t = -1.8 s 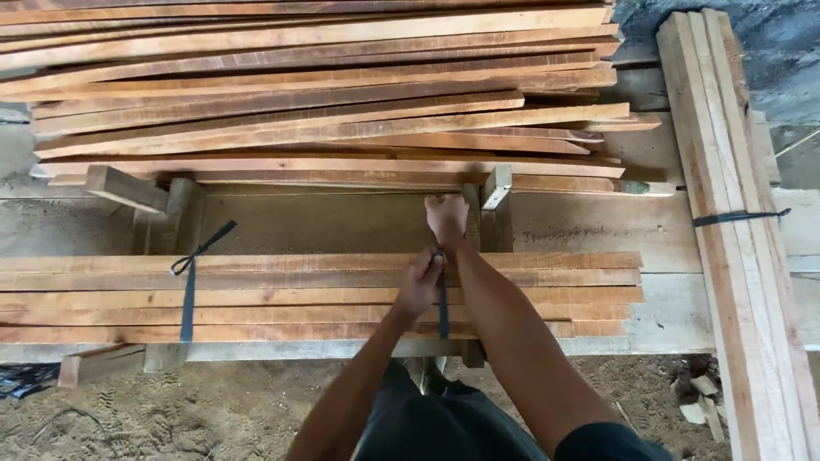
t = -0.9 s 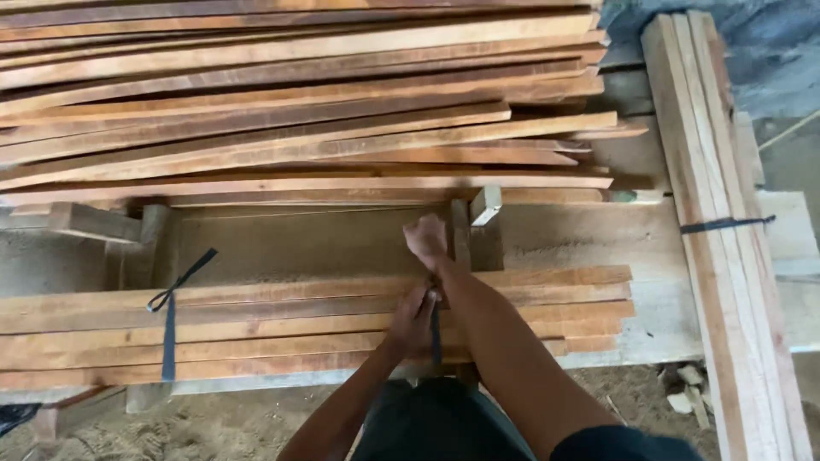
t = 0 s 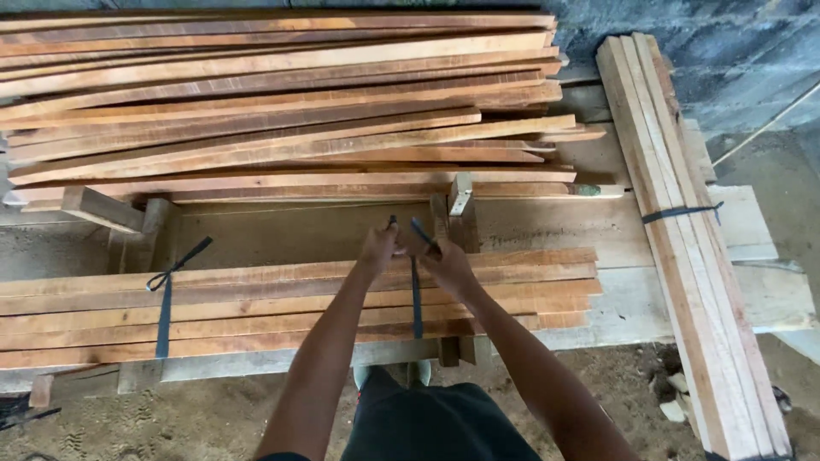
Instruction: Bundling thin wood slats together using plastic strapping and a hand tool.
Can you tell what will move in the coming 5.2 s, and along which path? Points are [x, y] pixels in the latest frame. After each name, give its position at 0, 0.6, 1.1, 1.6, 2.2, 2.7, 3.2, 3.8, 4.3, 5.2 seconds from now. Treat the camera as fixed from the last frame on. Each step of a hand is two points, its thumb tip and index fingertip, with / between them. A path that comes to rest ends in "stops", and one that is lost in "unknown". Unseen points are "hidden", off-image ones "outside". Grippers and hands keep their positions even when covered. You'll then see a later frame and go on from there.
left hand: [398, 224]/[403, 231] [403, 226]/[395, 228] [410, 255]/[404, 254] [413, 240]/[410, 255] [404, 263]/[413, 251] [427, 250]/[419, 249] [425, 261]/[414, 243] [420, 255]/[409, 252] [422, 258]/[407, 248] [412, 255]/[397, 255]
right hand: [419, 251]/[426, 258] [419, 265]/[415, 267] [424, 258]/[428, 269] [433, 257]/[423, 260] [441, 238]/[443, 233] [405, 220]/[401, 231] [415, 244]/[421, 233] [418, 255]/[414, 246] stops

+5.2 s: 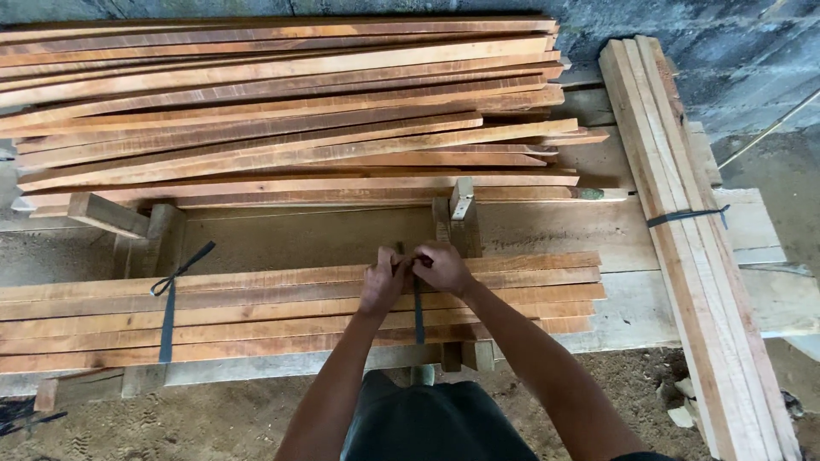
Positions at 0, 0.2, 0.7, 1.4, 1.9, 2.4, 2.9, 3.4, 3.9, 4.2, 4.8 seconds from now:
black plastic strap: [416, 284] [415, 283] [420, 284] [421, 287] [416, 284] [417, 282] [416, 285] [414, 287] [416, 291] [425, 314] [422, 266]
left hand: [411, 262]/[396, 262] [410, 259]/[395, 260] [420, 267]/[416, 261] [421, 269]/[410, 267] [416, 271]/[412, 266] [415, 262]/[408, 264] [414, 263]/[409, 272] [409, 262]/[406, 273] [398, 260]/[396, 261] [387, 273]/[378, 260] [249, 309]/[242, 279]
right hand: [415, 260]/[414, 258] [416, 260]/[414, 262] [422, 251]/[416, 255] [423, 245]/[422, 242] [421, 245]/[424, 243] [408, 224]/[404, 231] [407, 223]/[417, 233] [406, 222]/[412, 236] [414, 227]/[420, 227] [403, 248]/[414, 240] [403, 287]/[419, 256]

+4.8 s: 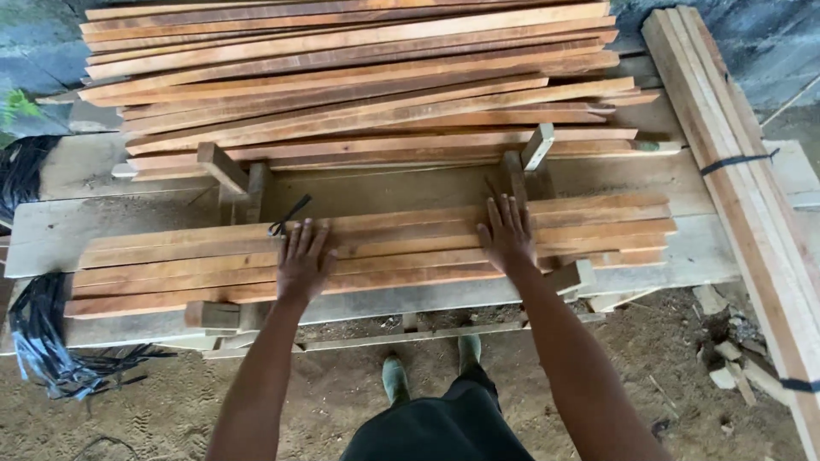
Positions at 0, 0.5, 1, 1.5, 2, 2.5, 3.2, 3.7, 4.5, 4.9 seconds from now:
bundle of reddish wood slats: [382, 252] [376, 249] [372, 249] [371, 222] [361, 206] stops
black plastic strap: [498, 205] [522, 183] stops
left hand: [335, 254]/[326, 227] [327, 301]/[317, 243] [297, 292]/[319, 245] [289, 241]/[295, 228] [286, 223]/[274, 186] [343, 219]/[338, 186] [341, 221]/[334, 187] [358, 212]/[330, 187] stops
right hand: [478, 228]/[490, 200] [483, 286]/[494, 226] [506, 274]/[492, 228] [509, 203]/[505, 191] [490, 206]/[500, 164] [456, 212]/[457, 178] [453, 210]/[461, 180] [434, 205]/[461, 186] [450, 200]/[462, 177] [438, 206]/[462, 177]

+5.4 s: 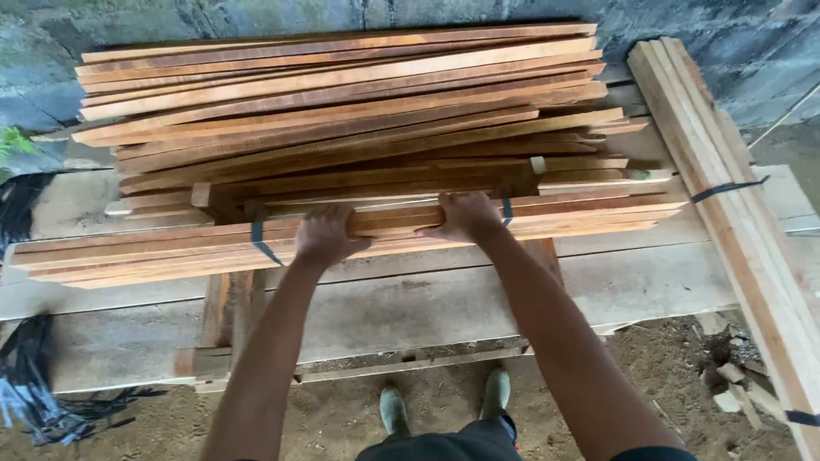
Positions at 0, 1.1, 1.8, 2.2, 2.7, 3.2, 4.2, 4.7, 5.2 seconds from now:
bundle of reddish wood slats: [361, 232] [376, 233] [382, 233] [382, 235] [384, 233] [380, 235] [386, 232] [361, 236] [358, 230]
left hand: [370, 247]/[351, 212] [449, 239]/[438, 205] [512, 234]/[504, 199] [514, 233]/[504, 198] [512, 231]/[503, 199] [502, 233]/[498, 199] [501, 232]/[499, 199] [479, 229]/[482, 194] [339, 247]/[336, 202]
right hand: [421, 239]/[446, 207] [579, 226]/[583, 202] [589, 230]/[575, 200] [586, 225]/[574, 192] [585, 226]/[571, 190] [625, 219]/[612, 191] [584, 219]/[606, 150] [513, 228]/[514, 167] [466, 239]/[465, 187]

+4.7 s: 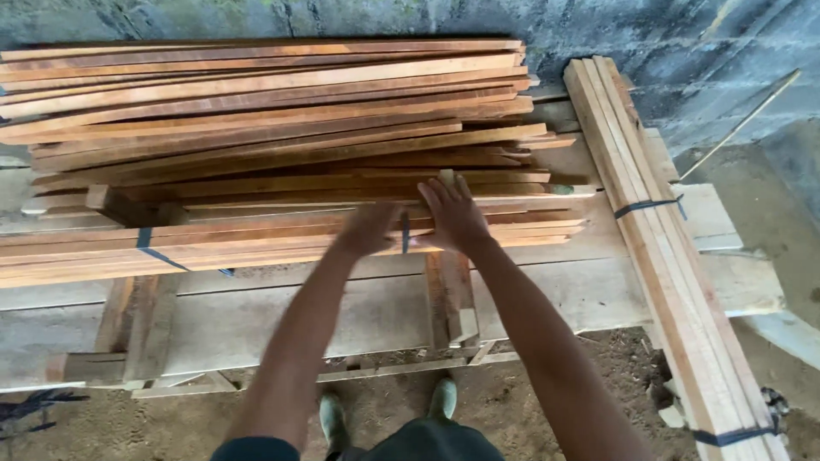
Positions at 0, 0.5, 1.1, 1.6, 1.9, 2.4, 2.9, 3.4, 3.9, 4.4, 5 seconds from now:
bundle of reddish wood slats: [266, 241] [270, 235] [280, 234] [283, 236] [288, 239] [283, 239] [258, 237] [233, 239] [224, 245] [251, 242] [230, 240]
left hand: [397, 241]/[400, 207] [257, 251]/[252, 206] [255, 240]/[249, 218] [256, 237]/[252, 217] [257, 250]/[256, 217] [167, 258]/[163, 216] [85, 259]/[80, 220] [73, 263]/[59, 223] [8, 267]/outside outside/[19, 232] outside
right hand: [421, 242]/[418, 183] [376, 251]/[376, 199] [352, 245]/[358, 216] [351, 248]/[360, 218] [342, 247]/[360, 216] [232, 251]/[251, 220] [183, 253]/[194, 216] [172, 257]/[194, 229] [173, 261]/[190, 230] [177, 258]/[183, 216] [49, 262]/[96, 224]

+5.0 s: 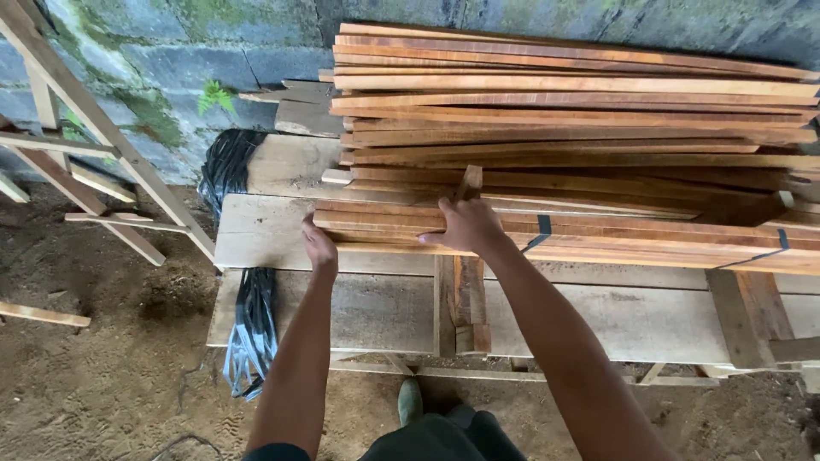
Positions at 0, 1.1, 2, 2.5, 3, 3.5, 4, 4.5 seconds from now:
bundle of reddish wood slats: [637, 239] [642, 242] [640, 239] [643, 240] [633, 237] [624, 240] [600, 235] [608, 234]
left hand: [307, 213]/[316, 205] [299, 217]/[315, 214] [322, 198]/[330, 214] [412, 208]/[401, 206] [437, 205]/[422, 211] [529, 243]/[527, 209] [546, 246]/[558, 205] [552, 243]/[558, 210]
right hand: [424, 243]/[447, 208] [427, 248]/[449, 212] [432, 244]/[444, 214] [440, 245]/[447, 217] [527, 246]/[528, 207] [653, 257]/[653, 222] [672, 253]/[674, 224] [676, 249]/[675, 224]

